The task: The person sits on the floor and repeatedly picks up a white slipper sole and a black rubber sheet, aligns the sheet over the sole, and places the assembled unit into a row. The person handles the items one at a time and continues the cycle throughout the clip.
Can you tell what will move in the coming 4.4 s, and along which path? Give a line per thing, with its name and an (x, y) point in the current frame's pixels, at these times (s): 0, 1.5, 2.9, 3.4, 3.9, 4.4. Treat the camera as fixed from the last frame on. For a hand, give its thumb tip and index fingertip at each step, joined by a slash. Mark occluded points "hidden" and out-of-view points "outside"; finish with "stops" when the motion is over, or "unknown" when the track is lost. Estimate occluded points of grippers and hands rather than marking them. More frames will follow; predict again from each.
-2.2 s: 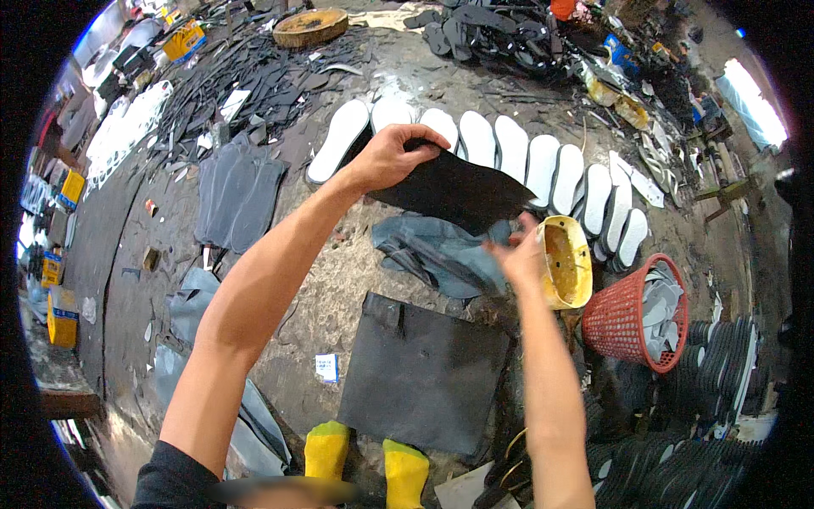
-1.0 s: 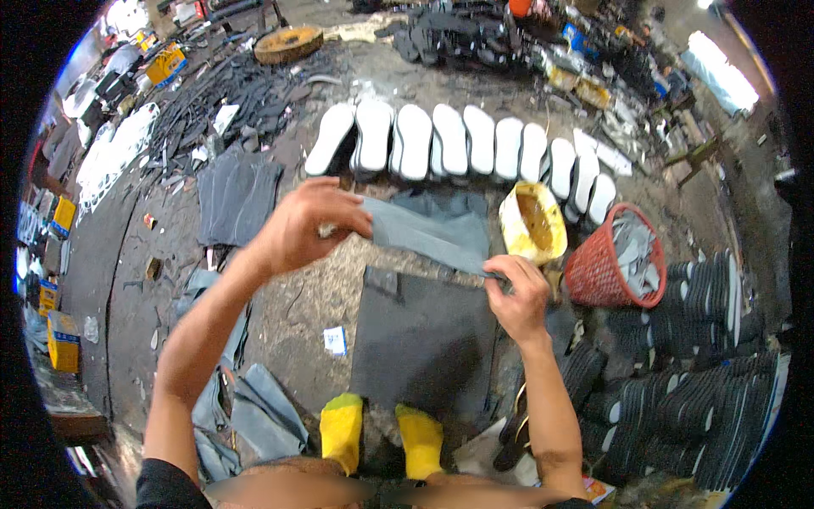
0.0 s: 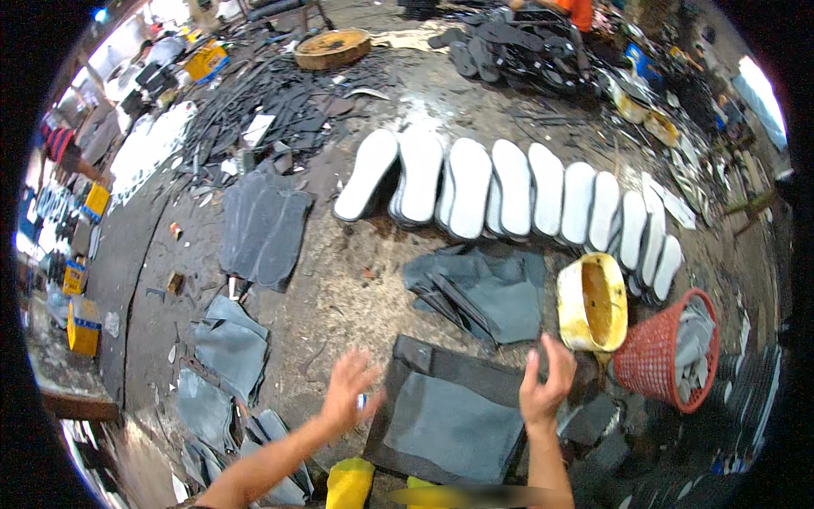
wide gray-black rubber sheet: (454, 426) (454, 426) (454, 426) (464, 441) (501, 432) (493, 444)
white and dark gray slipper sole: (604, 209) (467, 412) (456, 433) (449, 429) hidden hidden
left hand: (380, 389)/(381, 360) (400, 410)/(399, 397) (422, 456)/(437, 447) (432, 445)/(451, 433) (436, 468)/(458, 426) (427, 477)/(459, 442)
right hand: (532, 358)/(544, 340) (538, 432)/(539, 419) (498, 457)/(507, 445) (549, 463)/(551, 450) (515, 476)/(538, 445) (500, 488)/(542, 437)

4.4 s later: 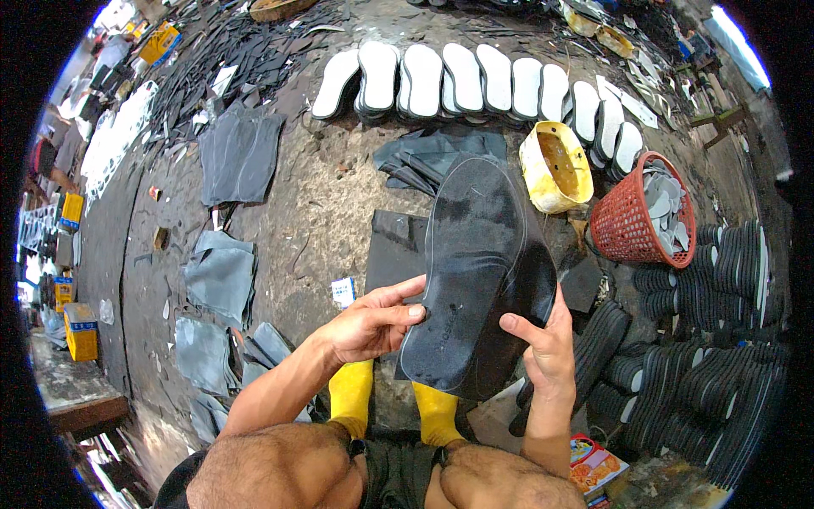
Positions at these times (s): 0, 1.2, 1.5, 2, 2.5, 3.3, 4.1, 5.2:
wide gray-black rubber sheet: (481, 274) (465, 322) (433, 341) (419, 330) (444, 261) (427, 278) stops
white and dark gray slipper sole: hidden hidden hidden hidden (421, 296) (440, 294) (429, 255) (429, 255)
white and dark gray slipper sole: (555, 93) (555, 93) (555, 93) (555, 93) (555, 93) (555, 93) (554, 86) (441, 255)
left hand: (420, 311)/(447, 280) (422, 359)/(441, 320) (433, 320)/(439, 283) (391, 305)/(400, 280) (398, 300)/(426, 279) (433, 313)/(423, 288) (418, 350)/(434, 319) (329, 250)/(353, 205)
right hand: (500, 323)/(529, 266) (526, 276)/(533, 267) (496, 306)/(504, 250) (471, 315)/(477, 231) (529, 278)/(540, 262) (446, 258)/(451, 213) (534, 110)/(565, 102) (575, 182)/(543, 159)

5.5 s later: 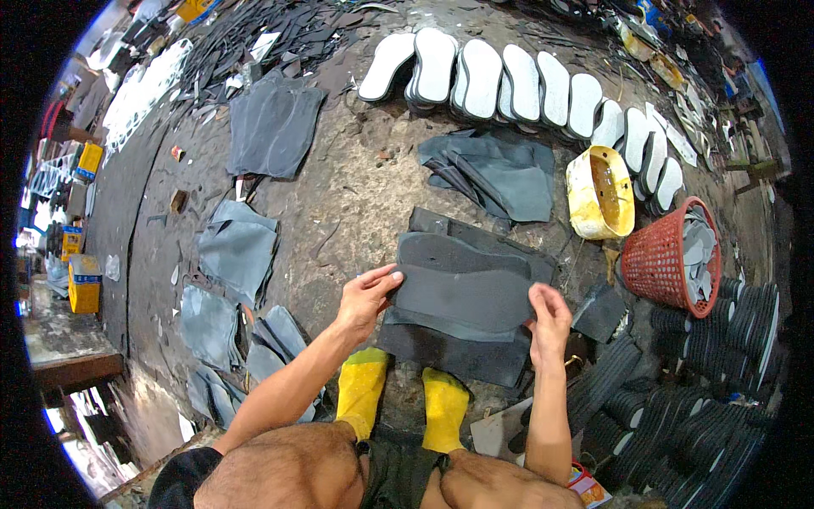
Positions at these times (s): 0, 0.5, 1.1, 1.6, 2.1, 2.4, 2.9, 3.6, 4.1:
wide gray-black rubber sheet: (458, 282) (458, 282) (458, 282) (463, 288) (543, 287) (538, 277) (515, 291) (504, 344) (483, 351)
white and dark gray slipper sole: (463, 299) (455, 314) (468, 315) (478, 315) hidden hidden hidden hidden hidden
left hand: (401, 278)/(399, 267) (389, 298)/(387, 291) (435, 332)/(449, 315) (440, 325)/(458, 302) (468, 332)/(480, 271) (469, 307)/(489, 288) (466, 353)/(482, 293) (423, 390)/(448, 348) (434, 372)/(447, 326)
right hand: (537, 289)/(539, 280) (510, 315)/(519, 306) (509, 312)/(519, 304) (550, 323)/(556, 320) (548, 330)/(579, 294) (562, 324)/(588, 275) (574, 317)/(624, 269) (586, 305)/(592, 302) (504, 257)/(509, 237)

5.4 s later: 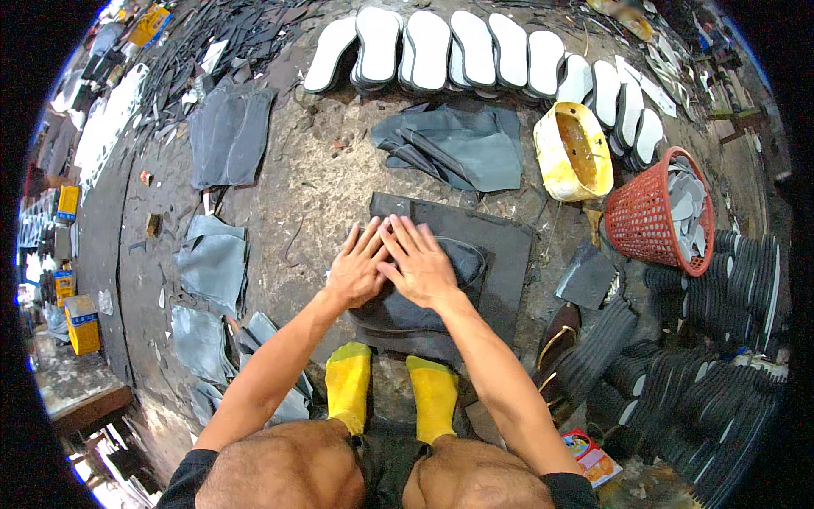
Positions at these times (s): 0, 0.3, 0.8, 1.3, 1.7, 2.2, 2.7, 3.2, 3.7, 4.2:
wide gray-black rubber sheet: (426, 290) (418, 287) (380, 240) (227, 131) stops
narrow gray-black rubber sheet: (429, 158) (429, 158) (429, 158) (431, 159) (505, 114) (456, 238) (478, 279) (454, 288) (451, 295) (451, 295)
left hand: (392, 269)/(395, 231) (402, 270)/(395, 228) (295, 228)/(296, 221) (338, 158)/(330, 144) (451, 190)/(440, 148) (409, 282)/(419, 253) (404, 287)/(399, 262) (385, 309)/(397, 275) (383, 361)/(397, 334) (382, 351)/(385, 320)
right hand: (380, 268)/(389, 228) (420, 256)/(455, 217) (520, 257)/(540, 238) (462, 182)/(486, 174) (532, 128)/(538, 122) (554, 210)/(562, 175) (437, 321)/(436, 303) (461, 312)/(479, 288) (500, 277)/(520, 254) (529, 93)/(547, 72)

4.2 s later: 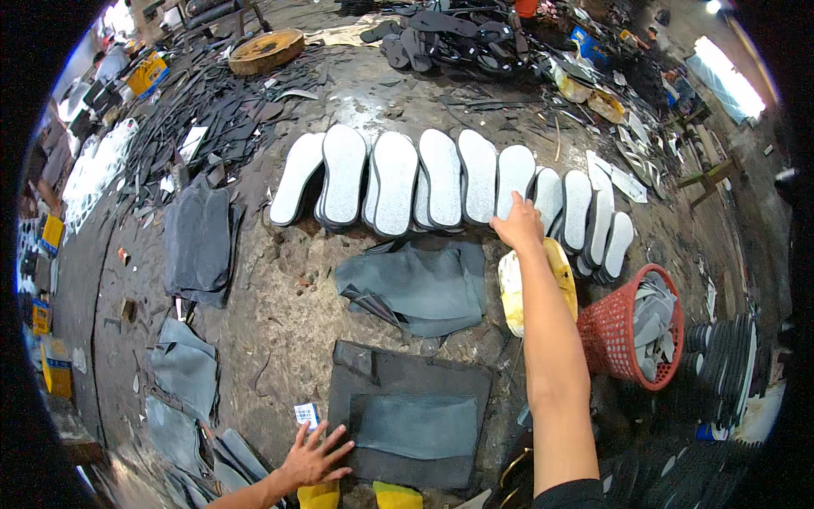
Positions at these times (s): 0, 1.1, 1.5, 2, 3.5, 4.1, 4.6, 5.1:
narrow gray-black rubber sheet: (413, 426) (413, 426) (413, 426) (393, 434) (390, 412) (393, 409) (401, 441) (420, 426)
white and dark gray slipper sole: (515, 181) (482, 305) (456, 408) (427, 413) (396, 438) (406, 432) hidden hidden
left hand: (350, 472)/(352, 446) (350, 452)/(336, 431) (397, 415)/(396, 385) (341, 448)/(347, 433) (343, 458)/(341, 429) (389, 457)/(395, 438) (355, 445)/(376, 439) (375, 495)/(378, 447)
right hand: (496, 221)/(515, 195) (493, 320)/(485, 278) (509, 395)/(535, 369) (489, 419)/(495, 403) (454, 408)/(460, 394) (450, 410)/(459, 393) (495, 428)/(492, 406) (468, 411)/(463, 385)

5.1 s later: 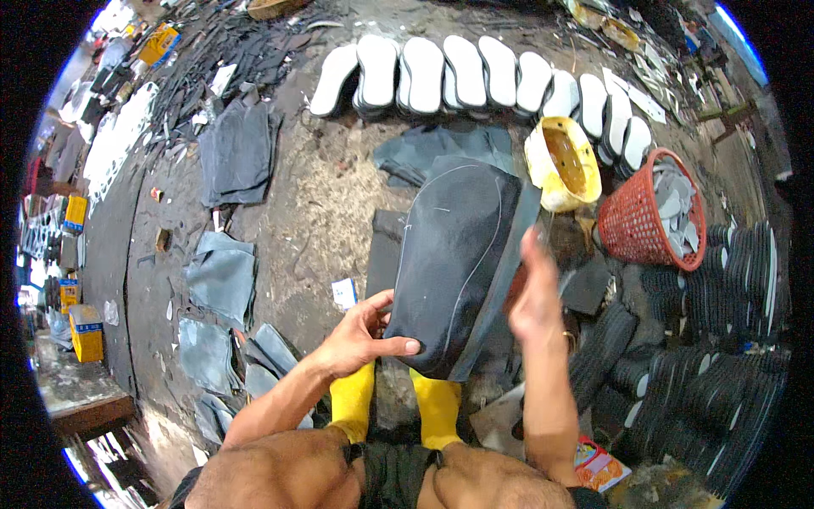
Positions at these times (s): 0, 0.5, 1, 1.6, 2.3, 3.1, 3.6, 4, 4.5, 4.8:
narrow gray-black rubber sheet: (460, 267) (458, 242) (475, 235) (448, 242) (369, 326) (376, 311) (441, 300) (441, 300) (450, 299) (443, 311)
white and dark gray slipper sole: hidden hidden hidden (401, 275) (342, 267) (300, 261) (316, 280) (463, 228) (539, 261) (476, 281)
left hand: (414, 353)/(418, 301) (398, 297)/(410, 274) (403, 308)/(395, 295) (406, 306)/(396, 262) (377, 301)/(418, 283) (250, 240)/(288, 230) (259, 243)/(287, 228) (399, 268)/(394, 238) (397, 341)/(398, 327) (394, 333)/(391, 321)
right hand: (508, 233)/(500, 221) (466, 287)/(475, 278) (477, 292)/(489, 279) (424, 327)/(477, 287) (467, 282)/(468, 226) (489, 306)/(520, 297) (380, 353)/(379, 331) (563, 261)/(558, 254) (576, 314)/(580, 290) (535, 289)/(550, 267)

